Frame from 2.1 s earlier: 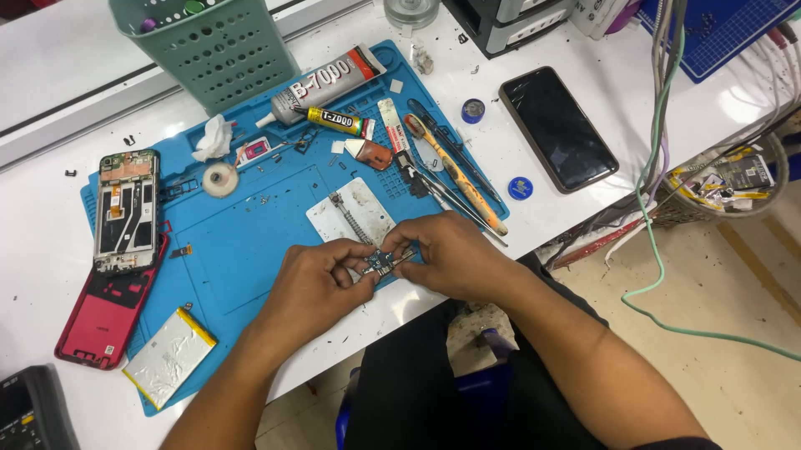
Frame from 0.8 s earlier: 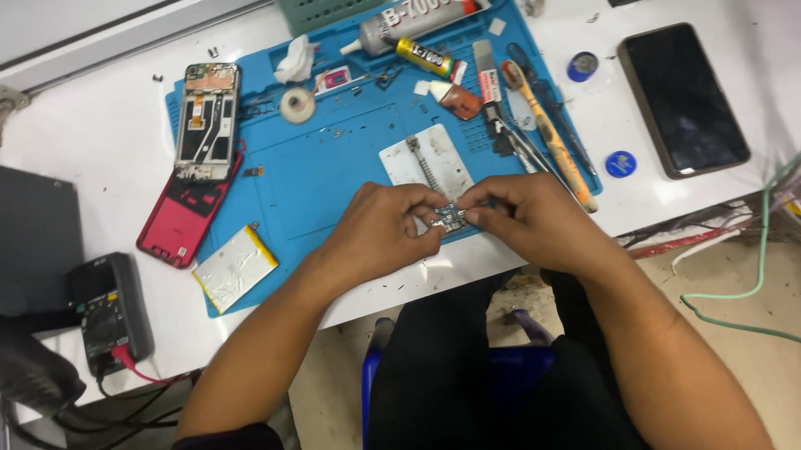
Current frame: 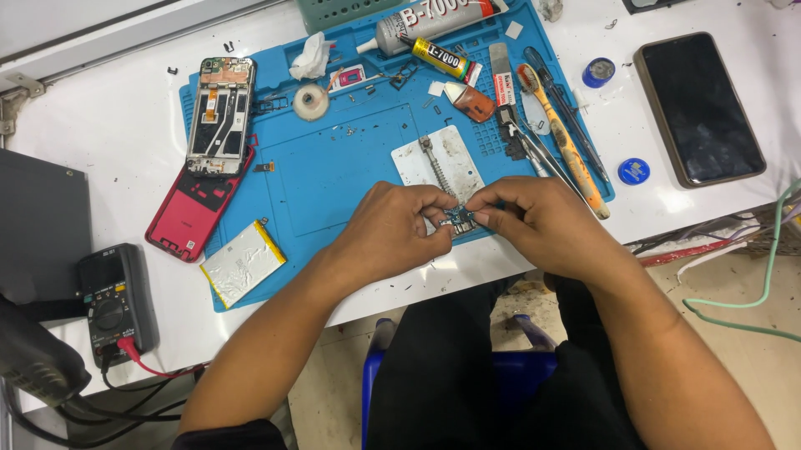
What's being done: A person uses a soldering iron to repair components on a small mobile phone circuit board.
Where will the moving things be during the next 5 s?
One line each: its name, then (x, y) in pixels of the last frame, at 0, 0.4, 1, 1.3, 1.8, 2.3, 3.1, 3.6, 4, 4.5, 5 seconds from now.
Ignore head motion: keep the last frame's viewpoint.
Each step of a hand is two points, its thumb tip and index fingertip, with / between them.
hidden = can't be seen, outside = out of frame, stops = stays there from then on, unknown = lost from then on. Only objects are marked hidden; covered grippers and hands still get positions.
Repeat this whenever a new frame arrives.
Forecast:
right hand: (480, 207)/(464, 204) (484, 210)/(468, 207) (483, 213)/(470, 209) (483, 210)/(469, 207) (485, 208)/(468, 205) (483, 207)/(468, 205) (489, 214)/(476, 210) (489, 211)/(473, 206) (495, 221)/(476, 209) (484, 233)/(470, 200) (483, 231)/(472, 209)

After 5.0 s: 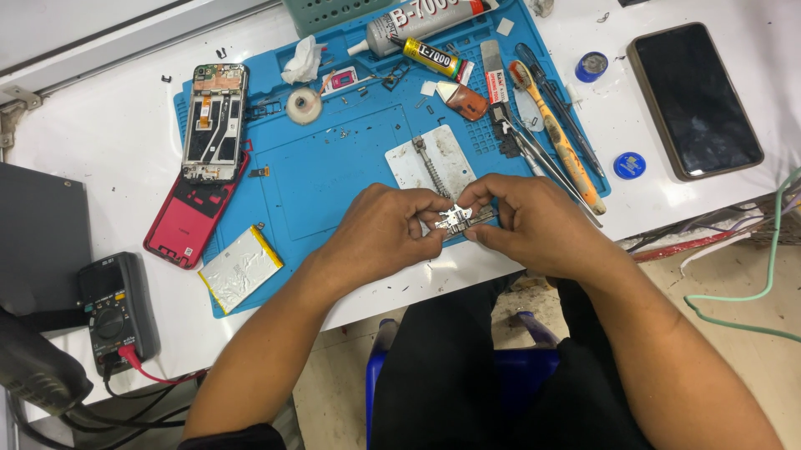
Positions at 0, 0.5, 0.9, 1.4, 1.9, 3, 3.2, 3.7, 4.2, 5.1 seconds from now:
left hand: (438, 231)/(450, 208) (437, 231)/(449, 209) (437, 231)/(449, 209) (435, 233)/(445, 207) (435, 236)/(441, 217) (439, 235)/(441, 216) (439, 234)/(440, 217) (438, 232)/(439, 215) (439, 233)/(440, 216) (411, 195)/(422, 170)
right hand: (478, 231)/(466, 209) (481, 228)/(469, 209) (481, 230)/(469, 214) (475, 217)/(468, 213) (475, 214)/(468, 210) (471, 193)/(447, 205) (475, 201)/(447, 205) (474, 244)/(456, 207) (467, 235)/(449, 207) (465, 234)/(448, 203)

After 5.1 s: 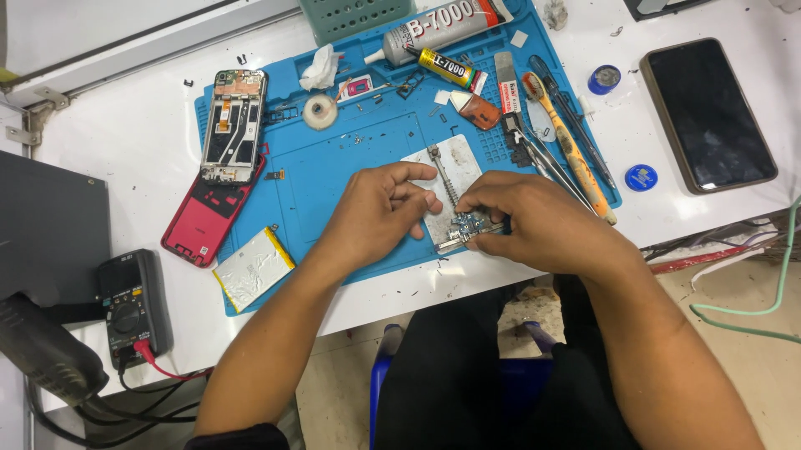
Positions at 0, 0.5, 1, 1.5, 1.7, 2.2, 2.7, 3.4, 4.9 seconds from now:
left hand: (424, 201)/(435, 177) (427, 208)/(423, 150) (410, 154)/(446, 137) (439, 171)/(442, 176) (436, 186)/(450, 184) (443, 252)/(439, 161) (461, 252)/(425, 162) (458, 248)/(430, 167) (454, 248)/(435, 163)
right hand: (476, 240)/(460, 210) (477, 239)/(463, 211) (478, 240)/(465, 210) (478, 238)/(464, 210) (478, 240)/(464, 210) (486, 248)/(469, 215) (483, 245)/(466, 214) (481, 245)/(459, 184) (457, 188)/(459, 189)

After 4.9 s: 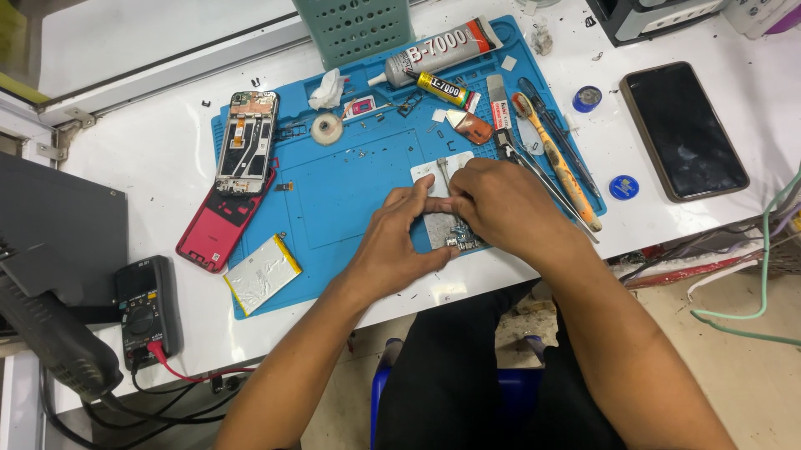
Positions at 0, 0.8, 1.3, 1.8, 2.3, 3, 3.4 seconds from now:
left hand: (451, 253)/(433, 174) (458, 256)/(431, 168) (462, 264)/(427, 170) (464, 260)/(425, 166) (463, 260)/(433, 164) (408, 202)/(426, 187) (416, 206)/(427, 193)
right hand: (453, 198)/(455, 199) (460, 193)/(455, 188) (459, 196)/(446, 187) (453, 196)/(451, 190) (490, 188)/(477, 179) (503, 236)/(494, 230) (508, 229)/(492, 230)

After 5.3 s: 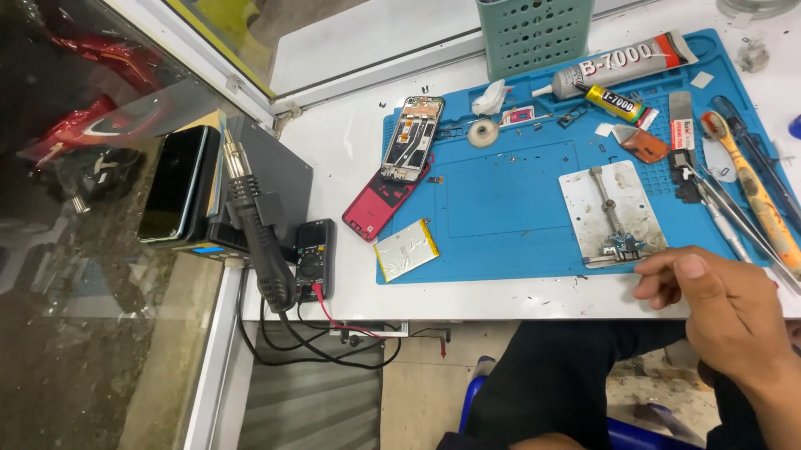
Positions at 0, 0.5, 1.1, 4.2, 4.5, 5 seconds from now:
right hand: (678, 260)/(639, 270) (786, 290)/(658, 269) outside outside outside (757, 248)/(797, 248)

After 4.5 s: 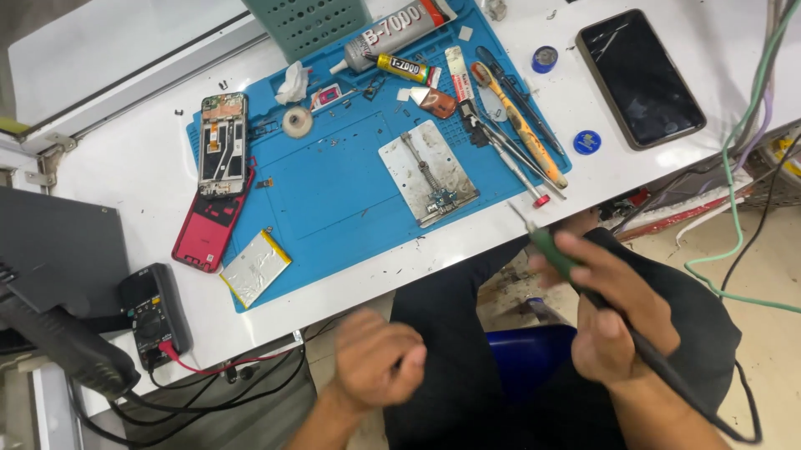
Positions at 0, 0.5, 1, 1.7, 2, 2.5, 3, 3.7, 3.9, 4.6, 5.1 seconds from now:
green and black soldering iron: (603, 300) (555, 180) (528, 240) (528, 246) (528, 251) (529, 252) (531, 251) (535, 254) (536, 254) (536, 253) (529, 250)
left hand: (420, 340)/(415, 357) (380, 114)/(374, 131) (400, 133)/(397, 127) (405, 136)/(404, 143) (407, 136)/(403, 147) (406, 136)/(404, 146) (408, 136)/(403, 148) (407, 135)/(402, 130) (408, 135)/(402, 129) (412, 137)/(402, 150) (410, 134)/(403, 129)
right hand: (604, 314)/(579, 271) (509, 181)/(532, 174) (487, 229)/(509, 226) (481, 230)/(500, 226) (480, 233)/(497, 232) (479, 234)/(496, 231) (478, 232)/(495, 229) (481, 229)/(496, 229) (482, 229)/(497, 229) (481, 232)/(500, 229) (476, 225)/(490, 226)

